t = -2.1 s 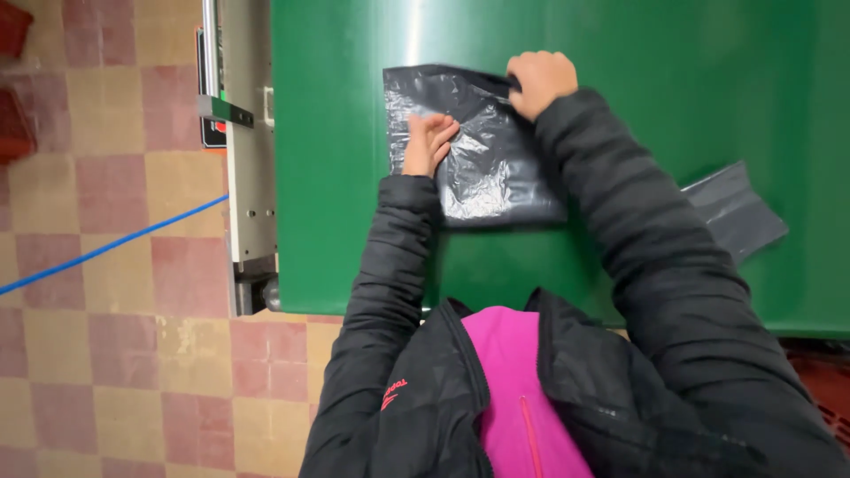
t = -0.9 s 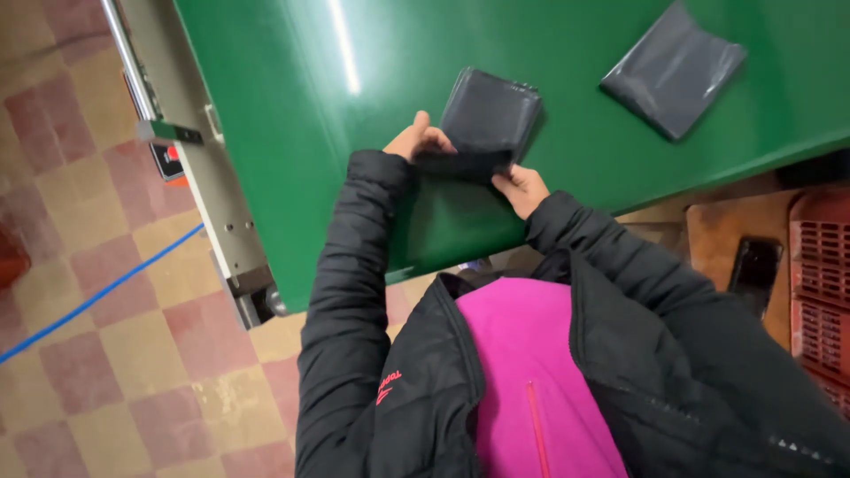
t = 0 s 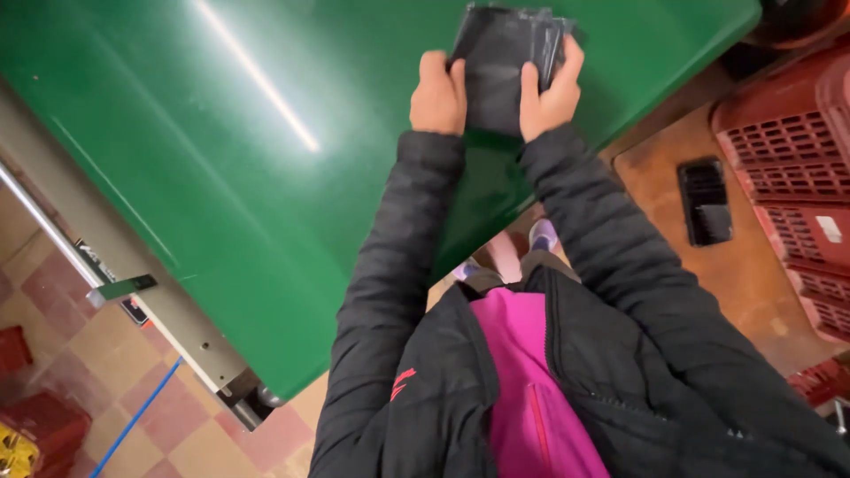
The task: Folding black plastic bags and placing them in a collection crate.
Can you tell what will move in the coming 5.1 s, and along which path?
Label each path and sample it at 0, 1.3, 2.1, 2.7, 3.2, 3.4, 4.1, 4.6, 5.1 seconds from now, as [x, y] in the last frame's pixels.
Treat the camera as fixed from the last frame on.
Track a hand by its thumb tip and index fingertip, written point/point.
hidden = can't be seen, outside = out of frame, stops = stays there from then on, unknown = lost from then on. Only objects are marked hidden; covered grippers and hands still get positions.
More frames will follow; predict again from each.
black plastic bag: [497, 72] outside hidden hidden hidden hidden hidden hidden hidden
black plastic bag: hidden hidden outside outside [487, 12] [484, 7] [446, 73] [449, 66] [451, 90]
left hand: [463, 60]/[449, 56] [587, 191]/[572, 171] [529, 207]/[508, 207] [490, 227]/[481, 209] [536, 185]/[517, 139] [519, 168]/[509, 153] [349, 58]/[343, 58] [343, 44]/[321, 31] [344, 86]/[396, 60]
right hand: [529, 63]/[568, 32] outside unknown

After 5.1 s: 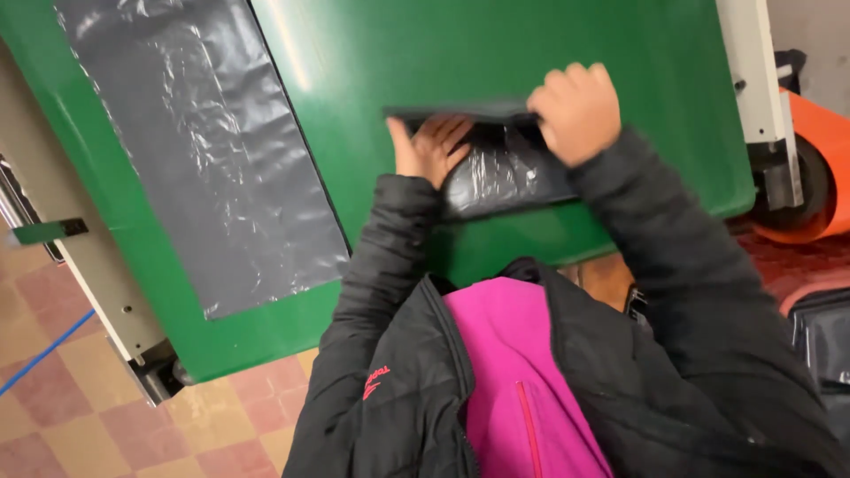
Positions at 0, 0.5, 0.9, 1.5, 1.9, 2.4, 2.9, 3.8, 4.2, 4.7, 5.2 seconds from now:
black plastic bag: [498, 157] [515, 159] [528, 149] [560, 145] [556, 139] stops
black plastic bag: [202, 146] [202, 146] [202, 146] [202, 146] [202, 146] [142, 228] [177, 239] [223, 116] [251, 134] [227, 181] [214, 205]
left hand: [397, 116]/[453, 108] [454, 219]/[438, 186] [484, 217]/[482, 212] [538, 124]/[519, 122] [446, 183]/[414, 164] [323, 228]/[314, 227] [268, 298]/[267, 292] [238, 101]/[218, 90] [280, 123]/[298, 119] [226, 174]/[244, 164] [288, 237]/[284, 235]
right hand: [536, 115]/[536, 110] [555, 189]/[549, 182] [509, 216]/[494, 190] [579, 169]/[576, 167] [534, 189]/[538, 177] [322, 244]/[306, 202] [413, 249]/[410, 236] [335, 75]/[330, 47] [333, 80]/[327, 64] [352, 178]/[340, 177] [311, 239]/[292, 223]

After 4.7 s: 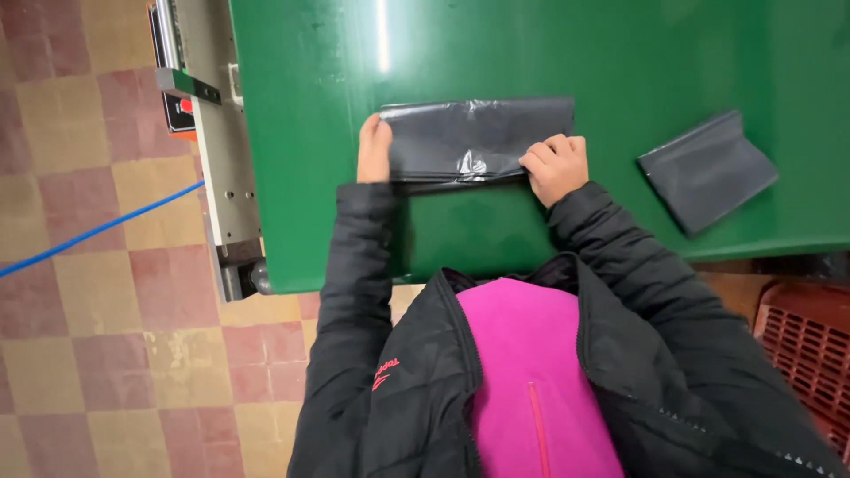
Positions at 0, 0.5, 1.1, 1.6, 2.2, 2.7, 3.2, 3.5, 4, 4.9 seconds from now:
black plastic bag: [707, 171] [707, 171] [707, 171] [707, 171] [726, 199] [793, 335] outside outside hidden hidden
black plastic bag: [478, 142] [488, 151] [544, 165] [759, 207] [755, 205] outside outside outside hidden hidden
black plastic bag: hidden hidden hidden hidden hidden hidden hidden hidden [836, 66] [827, 119]
left hand: [380, 127]/[395, 120] [433, 208]/[431, 205] [515, 150]/[493, 145] [711, 173]/[694, 160] [729, 176]/[722, 147] [837, 342]/outside [761, 327]/[788, 317] [750, 315]/[773, 301] [710, 292]/[677, 286] [744, 320]/[753, 290]
right hand: [531, 165]/[524, 162] [469, 218]/[458, 197] [560, 181]/[550, 176] [757, 209]/[799, 204] [760, 205]/[816, 189] [844, 383]/outside outside outside outside outside

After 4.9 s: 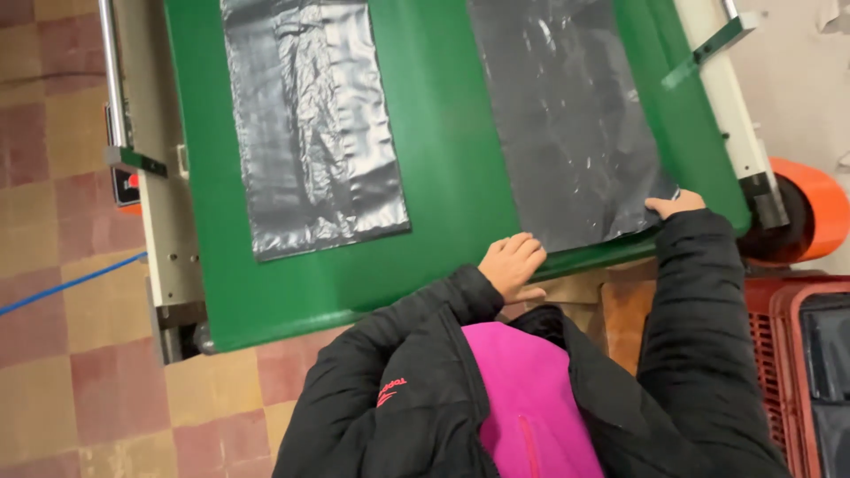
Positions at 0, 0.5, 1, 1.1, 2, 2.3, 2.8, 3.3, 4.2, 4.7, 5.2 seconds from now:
black plastic bag: [568, 119] [525, 130] [506, 128] [505, 127] [507, 130] [517, 133] [522, 136] [531, 161] [490, 158] stops
black plastic bag: [316, 119] [316, 119] [316, 119] [316, 119] [316, 119] [316, 119] [316, 119] [316, 119] [248, 126] [297, 142] [343, 151]
left hand: [543, 286]/[539, 256] [487, 238]/[491, 229] [441, 72]/[433, 72] [440, 72]/[431, 72] [405, 110]/[454, 113] [457, 178]/[439, 145] [467, 192]/[463, 192] [500, 153]/[488, 157] [340, 214]/[323, 192] [278, 263]/[276, 258] [280, 107]/[274, 104]
right hand: [642, 196]/[672, 174] [648, 204]/[651, 192] [564, 68]/[559, 80] [550, 70]/[562, 71] [548, 150]/[545, 143] [551, 173]/[548, 167] [498, 194]/[491, 174] [539, 194]/[534, 180] [345, 185]/[341, 157] [404, 243]/[400, 236] [394, 100]/[395, 92]

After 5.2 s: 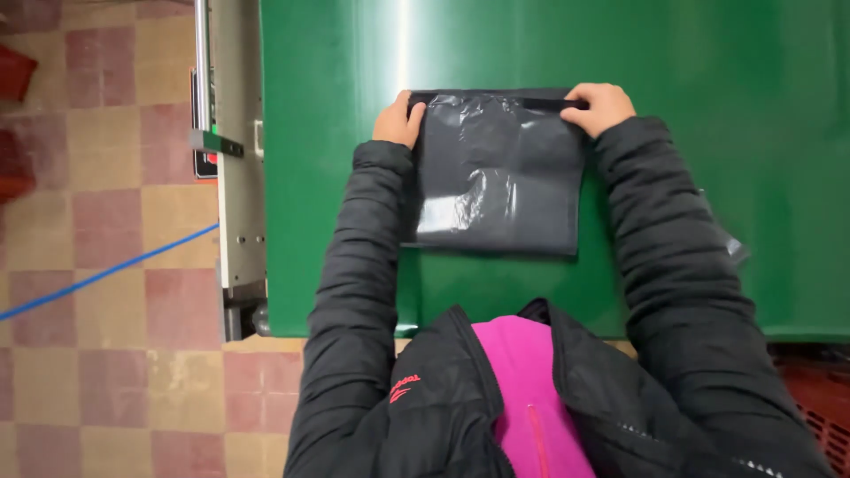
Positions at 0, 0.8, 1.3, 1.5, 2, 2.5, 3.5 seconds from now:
black plastic bag: [725, 236] [725, 236] [725, 236] [725, 236] [725, 236] [725, 236] [767, 245]
black plastic bag: [494, 173] [492, 156] [482, 187] [482, 196] [520, 216] [532, 197] [693, 224]
left hand: [422, 106]/[414, 100] [469, 136]/[470, 130] [377, 167]/[399, 157] [416, 228]/[392, 197] [489, 234]/[486, 236] [510, 178]/[491, 174] [672, 200]/[670, 183]
right hand: [563, 114]/[565, 101] [537, 100]/[537, 87] [536, 215]/[534, 216] [533, 224]/[532, 221] [505, 269]/[496, 258] [548, 211]/[544, 213] [704, 230]/[783, 202]

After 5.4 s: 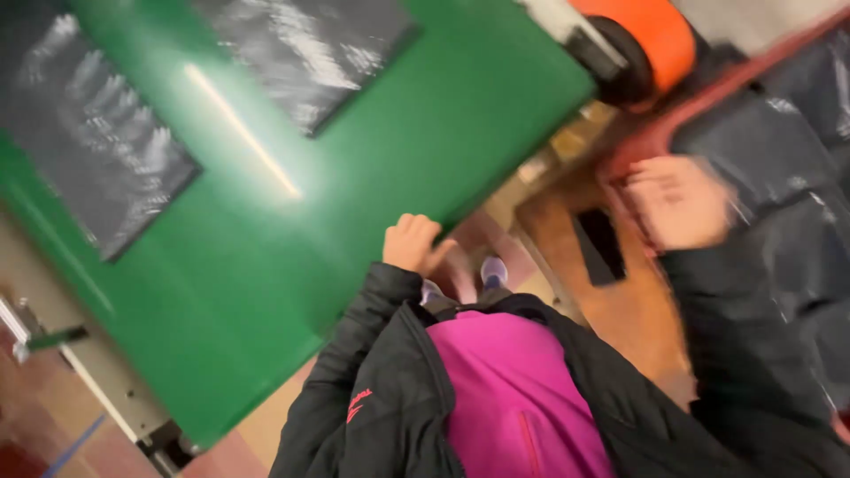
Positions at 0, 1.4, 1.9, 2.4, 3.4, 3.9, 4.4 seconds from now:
black plastic bag: [308, 46] [360, 155] [373, 130] [356, 126] [365, 146] [402, 141] [349, 178]
left hand: [448, 244]/[431, 233] [313, 221]/[310, 216] [267, 119]/[259, 123] [316, 130]/[299, 120] [361, 218]/[354, 217] [366, 150]/[366, 156] [265, 277]/[225, 274]
right hand: [658, 178]/[661, 175] [486, 124]/[461, 111] [378, 45]/[383, 38] [357, 63]/[351, 40] [392, 189]/[377, 180] [431, 157]/[418, 149] [341, 221]/[339, 207]

